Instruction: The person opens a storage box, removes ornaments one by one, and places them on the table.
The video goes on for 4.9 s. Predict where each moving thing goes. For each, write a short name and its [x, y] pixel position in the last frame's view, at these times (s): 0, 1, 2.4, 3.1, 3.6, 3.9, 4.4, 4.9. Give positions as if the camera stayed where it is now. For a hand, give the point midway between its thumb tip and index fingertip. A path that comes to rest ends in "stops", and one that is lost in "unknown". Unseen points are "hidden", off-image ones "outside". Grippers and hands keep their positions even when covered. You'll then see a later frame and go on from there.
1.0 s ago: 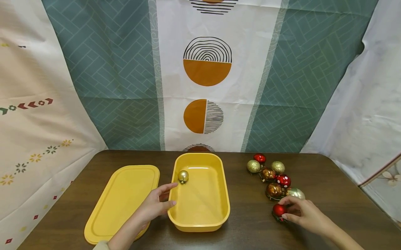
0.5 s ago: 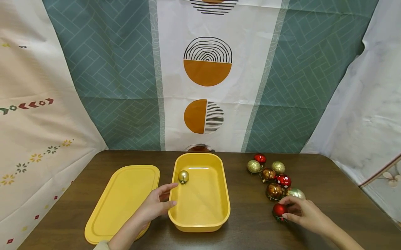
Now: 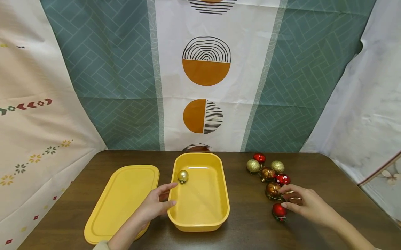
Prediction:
small shiny gold ball ornament: [182, 176] [182, 176] [182, 176] [183, 182] [182, 186] [184, 185] [198, 187] [231, 182]
right hand: [278, 200] [223, 175] [182, 177] [181, 182] [182, 185] [183, 185] [197, 188] [232, 184]

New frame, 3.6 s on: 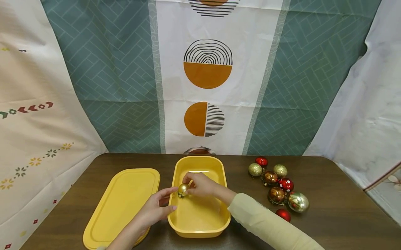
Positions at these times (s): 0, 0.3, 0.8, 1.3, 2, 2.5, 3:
small shiny gold ball ornament: [183, 190] [185, 189] [199, 191] [233, 187] [285, 195] [302, 212] [301, 221]
right hand: [182, 189] [183, 189] [198, 192] [233, 188] [287, 196] [306, 213] [304, 222]

